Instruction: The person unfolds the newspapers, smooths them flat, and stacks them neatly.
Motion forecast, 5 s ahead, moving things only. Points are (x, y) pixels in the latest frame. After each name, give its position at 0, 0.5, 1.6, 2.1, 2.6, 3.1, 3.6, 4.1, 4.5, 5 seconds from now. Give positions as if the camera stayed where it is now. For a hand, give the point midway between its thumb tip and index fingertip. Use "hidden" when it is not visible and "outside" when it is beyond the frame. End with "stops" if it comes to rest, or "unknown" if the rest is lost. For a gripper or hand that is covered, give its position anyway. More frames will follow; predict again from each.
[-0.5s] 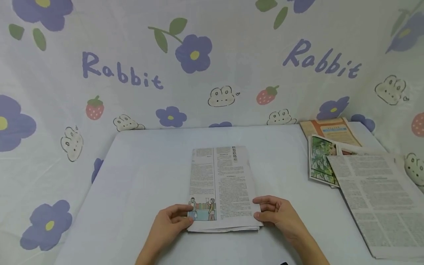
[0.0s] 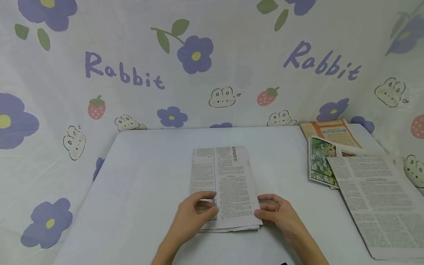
left hand: (221, 195) (251, 193) (252, 200) (242, 193) (188, 187) (167, 191) (167, 197) stops
right hand: (256, 196) (256, 194) (252, 200) (260, 193) (275, 185) (278, 188) stops

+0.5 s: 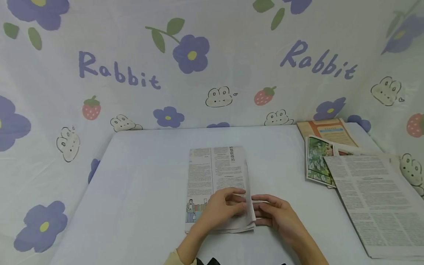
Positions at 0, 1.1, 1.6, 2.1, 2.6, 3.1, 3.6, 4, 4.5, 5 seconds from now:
left hand: (248, 193) (249, 200) (240, 193) (185, 188) (164, 192) stops
right hand: (254, 194) (249, 200) (257, 193) (273, 185) (276, 188) stops

